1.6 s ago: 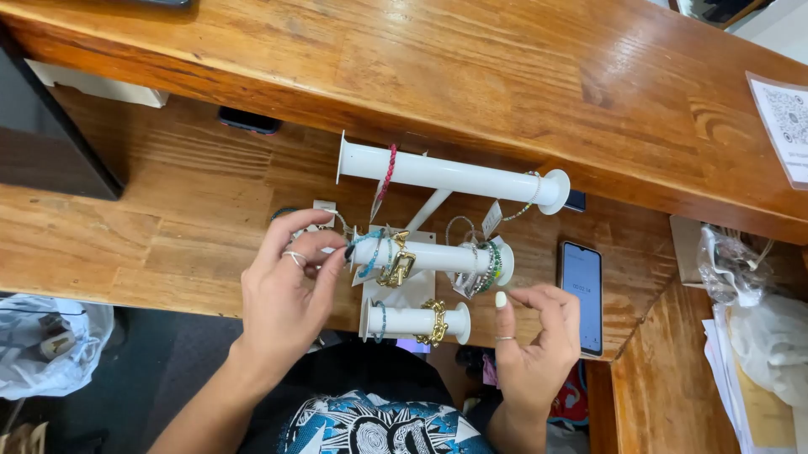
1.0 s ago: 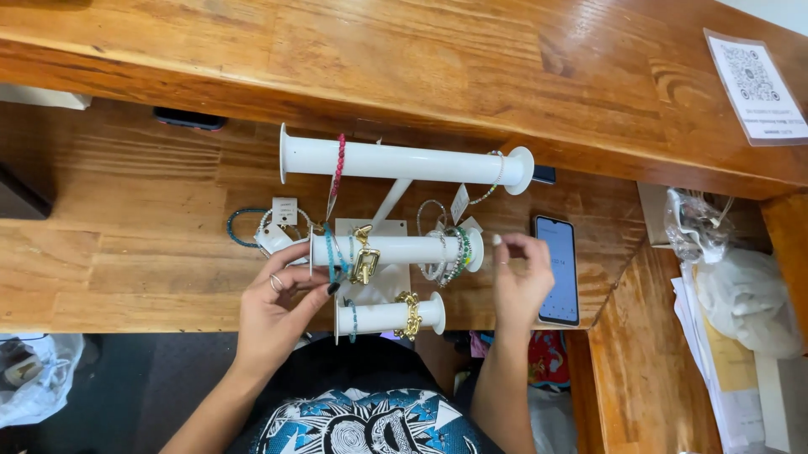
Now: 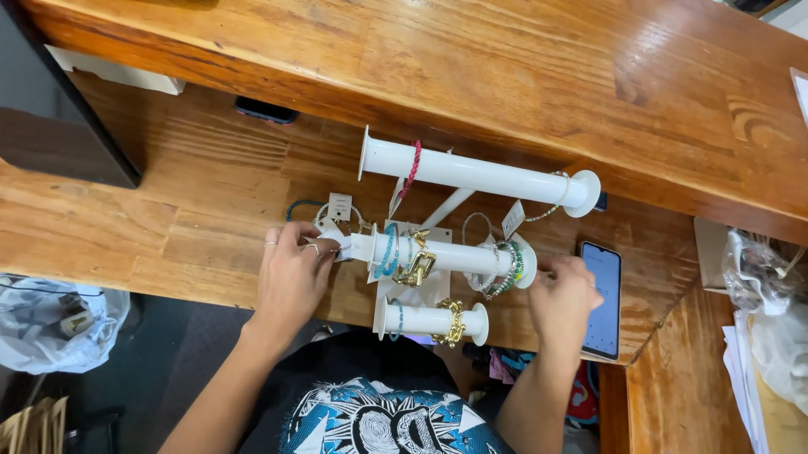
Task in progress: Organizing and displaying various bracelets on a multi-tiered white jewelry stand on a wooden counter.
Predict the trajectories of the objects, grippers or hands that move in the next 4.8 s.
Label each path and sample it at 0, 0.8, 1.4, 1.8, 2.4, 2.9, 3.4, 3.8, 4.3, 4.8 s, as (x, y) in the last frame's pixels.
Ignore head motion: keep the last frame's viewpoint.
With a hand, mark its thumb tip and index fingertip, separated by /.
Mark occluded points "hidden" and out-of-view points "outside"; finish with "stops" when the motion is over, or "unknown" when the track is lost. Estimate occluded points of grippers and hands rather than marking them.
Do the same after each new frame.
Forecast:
lilac crystal bracelet: hidden (485, 317) (470, 325) stops
white pearl bracelet: (340, 219) (336, 207) (292, 215) (361, 311) (392, 329) (413, 324) (397, 323) stops
pink bead bracelet: hidden hidden hidden hidden hidden hidden hidden (576, 242) (571, 186) (555, 203)
left hand: (328, 252)/(332, 249) (317, 212)/(318, 214) (278, 209)/(284, 186) (357, 328)/(363, 322) (384, 333)/(392, 312) (398, 332)/(418, 306) (362, 331)/(382, 293) (363, 298)/(363, 281) (327, 277)/(327, 266) (297, 218)/(300, 208)
right hand: (535, 267)/(537, 264) (501, 331)/(502, 328) (476, 354)/(474, 352) (529, 334)/(529, 336) (537, 309)/(536, 309) (517, 263)/(510, 259) (517, 265)/(514, 249) (587, 255)/(589, 253) (600, 196)/(605, 196) (563, 239)/(567, 238)

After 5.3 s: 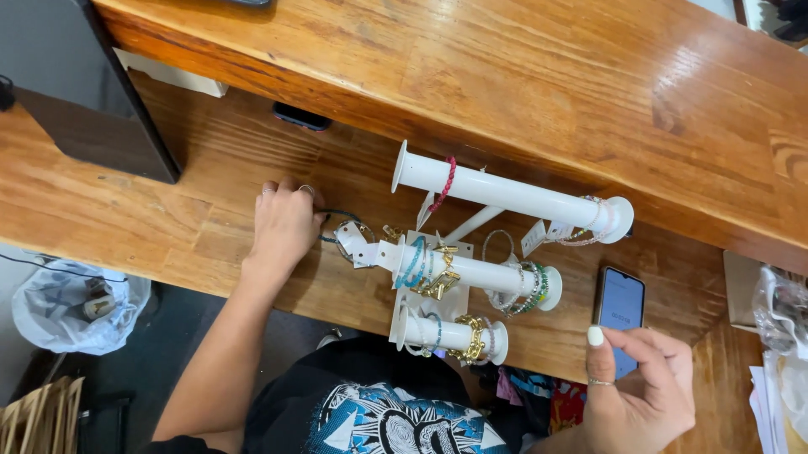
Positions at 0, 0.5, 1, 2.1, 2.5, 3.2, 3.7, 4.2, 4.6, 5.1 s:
dark teal bead bracelet: (336, 224) (334, 180) (421, 141) (433, 177) stops
pale pinkish-white bead bracelet: hidden hidden hidden hidden hidden (613, 250) (600, 223) (594, 221) stops
pale blue crystal bracelet: (357, 240) (357, 240) (357, 240) (351, 237) (349, 236) (326, 252) (331, 244) (391, 181) (426, 180) (431, 178)
left hand: (319, 215)/(319, 206) (331, 187)/(333, 172) (409, 149)/(402, 142) (378, 205)/(387, 164) (335, 257)/(332, 246) (302, 244)/(300, 241) (307, 243)/(320, 228) (385, 170)/(395, 160) (426, 172)/(435, 155) (401, 209)/(398, 131)
right hand: (592, 329)/(607, 328) (568, 304)/(571, 307) (554, 301)/(558, 301) (520, 283)/(502, 260) (526, 302)/(523, 286) (647, 237)/(665, 231) (635, 200)/(639, 179) (606, 244)/(628, 216) (588, 297)/(610, 268) (555, 308)/(570, 281)

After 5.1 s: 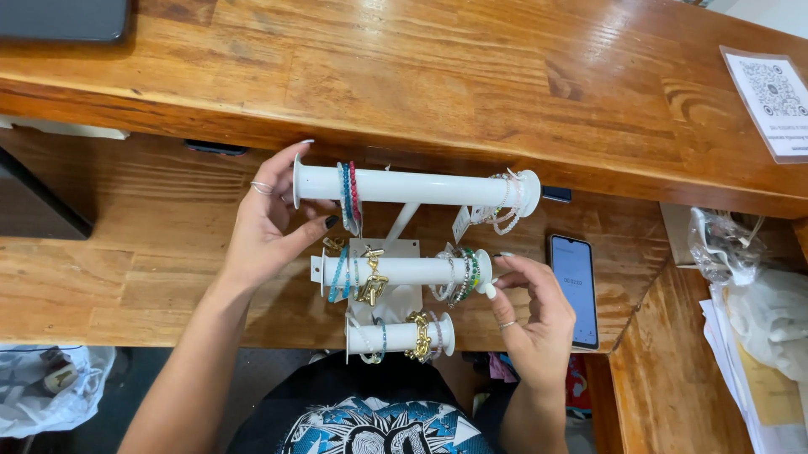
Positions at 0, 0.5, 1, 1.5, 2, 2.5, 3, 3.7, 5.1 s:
turquoise bead bracelet: (336, 274) (336, 274) (336, 274) (326, 270) (326, 272) (326, 273) (317, 278) (288, 261) (237, 253)
green bead bracelet: (472, 274) (472, 274) (462, 270) (458, 268) (468, 272) (481, 251) hidden hidden hidden
left hand: (326, 222)/(305, 146) (304, 280)/(301, 243) (345, 300)/(317, 251) (335, 292)/(305, 271) (328, 294)/(312, 295) (323, 295)/(314, 299) (313, 297)/(311, 297) (272, 245)/(276, 242) (354, 302)/(349, 282)
right hand: (494, 290)/(504, 261) (479, 299)/(475, 295) (452, 304)/(457, 289) (448, 304)/(459, 289) (473, 300)/(477, 290) (504, 257)/(504, 252) (490, 271)/(487, 260) (494, 282)/(495, 274) (458, 291)/(460, 282)

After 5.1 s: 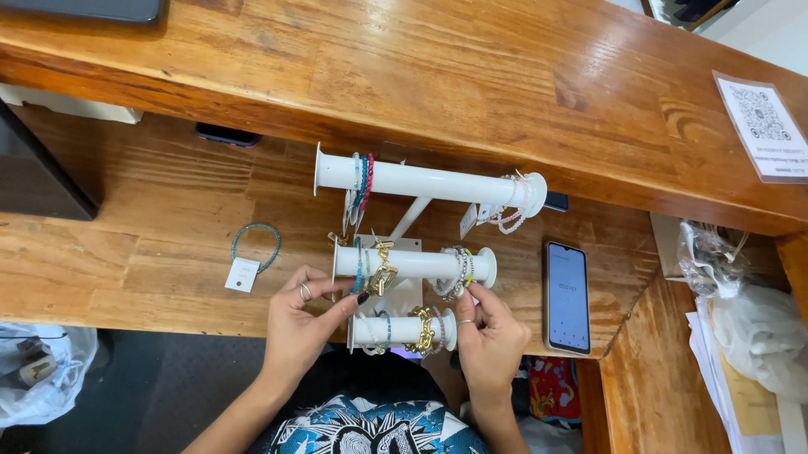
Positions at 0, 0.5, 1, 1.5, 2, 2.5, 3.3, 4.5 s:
turquoise and gold bead bracelet: (359, 269) (348, 273) (321, 273) (307, 257) (285, 248) stops
yellow-green bead bracelet: (468, 269) (485, 261) hidden hidden hidden hidden hidden hidden
silver bead bracelet: (458, 272) (458, 272) (458, 272) (458, 272) (463, 270) (482, 271) hidden hidden
thin pale green bracelet: (367, 264) (367, 264) (367, 264) (367, 264) (367, 264) (367, 264) (329, 271) (270, 236)
left hand: (357, 301)/(353, 280) (336, 300)/(337, 289) (311, 291)/(313, 277) (288, 240)/(298, 230) (262, 234)/(251, 215) (348, 306)/(346, 279) (319, 302)/(316, 304) (279, 248)/(275, 239)
right hand: (461, 294)/(462, 285) (500, 274)/(489, 277) (484, 279)/(485, 265) (506, 292)/(506, 288) (460, 308)/(466, 294) (493, 291)/(495, 290) (481, 277)/(486, 261) (454, 309)/(462, 291)

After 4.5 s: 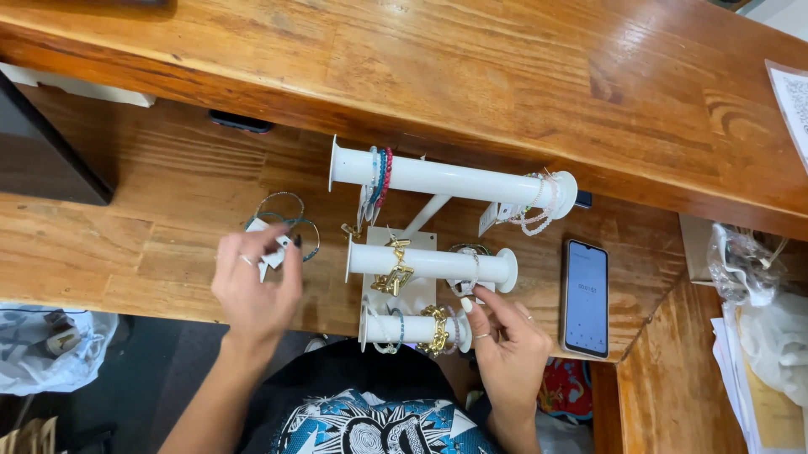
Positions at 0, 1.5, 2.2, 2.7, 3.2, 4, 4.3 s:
lilac crystal bracelet: (454, 329) (454, 329) (454, 329) (454, 329) (457, 325) (477, 326) (471, 290)
white pearl bracelet: (383, 329) (383, 329) (383, 329) (383, 329) (383, 329) (370, 311) (365, 303)
gold rectangular link bracelet: (396, 269) (339, 257) (302, 229) (284, 226) stops
left hand: (289, 239)/(285, 230) (322, 259)/(287, 217) (286, 207)/(273, 185) (280, 254)/(284, 231) (359, 333)/(353, 276) (363, 343)/(383, 335) (363, 326)/(372, 329)
right hand: (467, 308)/(476, 289) (500, 262)/(510, 251) (526, 295)/(529, 287) (479, 337)/(492, 310) (461, 326)/(462, 307) (496, 321)/(500, 307) (486, 281)/(484, 270)

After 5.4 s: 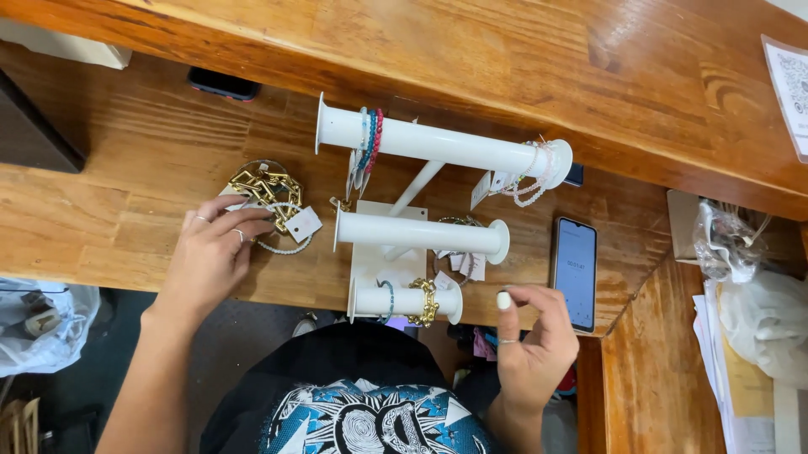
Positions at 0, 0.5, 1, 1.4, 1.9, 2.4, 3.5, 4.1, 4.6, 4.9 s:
pale pinkish-white bead bracelet: (538, 178) (538, 178) (538, 178) (538, 178) (538, 178) (538, 178) (538, 180) (545, 167) (484, 226) hidden
chunky gold chain bracelet: (425, 303) (428, 298) (446, 301) (460, 282) (455, 261) stops
gray-blue bead bracelet: (389, 300) (389, 300) (388, 297) (387, 295) (386, 292) (344, 296) (307, 259) stops
left hand: (244, 236)/(270, 228) (394, 333)/(374, 312) (407, 306)/(407, 273) (377, 300)/(399, 283) (375, 301)/(378, 287) (331, 280)/(320, 250) (350, 144)/(326, 83) (366, 147)/(359, 101) (352, 151)/(357, 108) (336, 154)/(356, 111)
right hand: (506, 297)/(508, 293) (425, 313)/(447, 299) (475, 311)/(479, 300) (479, 284)/(482, 276) (476, 257)/(482, 248) (484, 259)/(497, 245) (517, 200)/(525, 198) (565, 157)/(563, 146) (501, 227)/(500, 219) (502, 248)/(499, 228)

